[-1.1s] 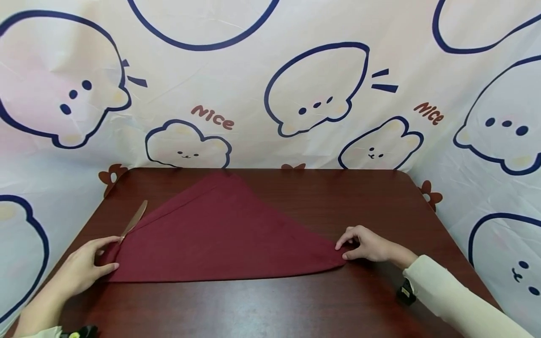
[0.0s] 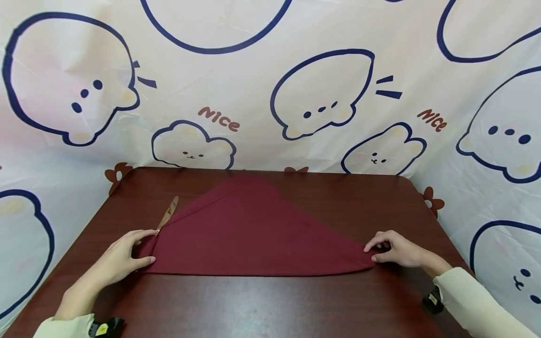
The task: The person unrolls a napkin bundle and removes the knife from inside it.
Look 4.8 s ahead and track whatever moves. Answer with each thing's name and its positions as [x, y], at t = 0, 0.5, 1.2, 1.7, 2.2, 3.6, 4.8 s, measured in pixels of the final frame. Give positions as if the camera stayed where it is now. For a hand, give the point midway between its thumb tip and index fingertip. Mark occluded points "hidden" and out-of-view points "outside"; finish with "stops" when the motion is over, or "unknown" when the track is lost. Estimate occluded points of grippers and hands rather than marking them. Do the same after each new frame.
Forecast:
left hand: [151, 246] [162, 242] [152, 241] [155, 240] [145, 237] [147, 237] [143, 239]

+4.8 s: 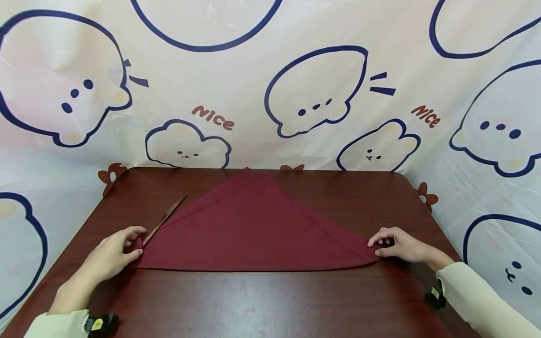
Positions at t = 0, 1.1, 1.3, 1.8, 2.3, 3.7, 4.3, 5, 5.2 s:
left hand: [138, 240] [133, 236] [132, 236] [129, 236] [120, 235] [105, 239] [105, 239] [110, 235] [114, 231]

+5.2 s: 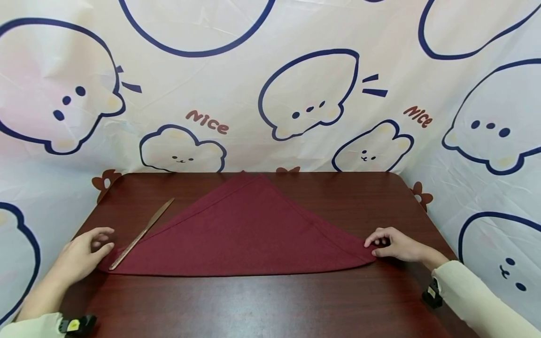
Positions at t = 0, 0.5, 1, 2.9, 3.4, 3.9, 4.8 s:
left hand: [108, 237] [119, 229] [131, 227] [137, 229] [137, 228] [135, 229] [138, 224]

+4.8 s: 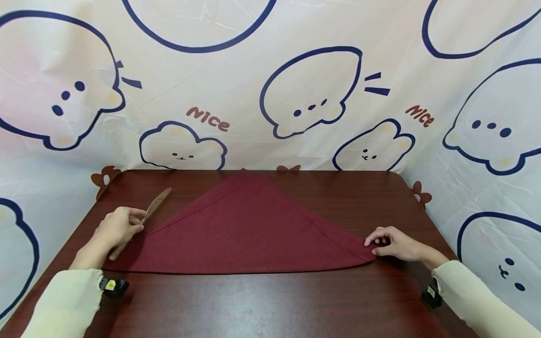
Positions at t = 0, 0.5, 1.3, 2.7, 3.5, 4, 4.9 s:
copper-colored table knife: [143, 222] [152, 221] [173, 217] [222, 207] [252, 200] [270, 195] [288, 193]
left hand: [138, 221] [148, 221] [172, 217] [220, 206] [249, 199] [266, 193] [282, 190]

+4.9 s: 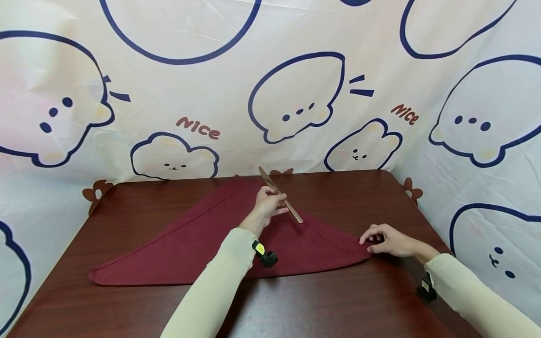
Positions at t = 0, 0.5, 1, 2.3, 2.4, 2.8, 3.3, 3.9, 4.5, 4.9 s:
copper-colored table knife: [281, 196] [289, 196] [298, 194] [303, 198] [304, 199] [305, 200] [309, 203] [309, 203] [313, 206] [312, 208]
left hand: [275, 193] [284, 193] [291, 192] [297, 198] [299, 200] [301, 200] [302, 201] [296, 200] [303, 200] [302, 202]

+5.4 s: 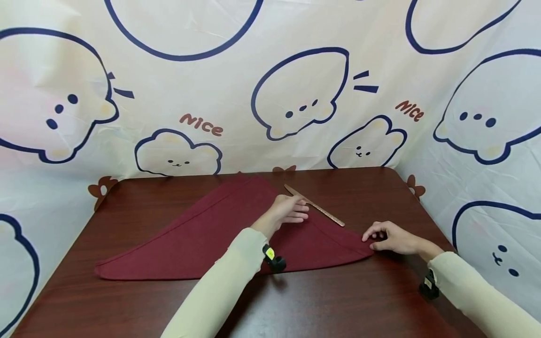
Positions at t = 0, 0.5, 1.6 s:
left hand: [298, 201] [281, 211] [222, 223]

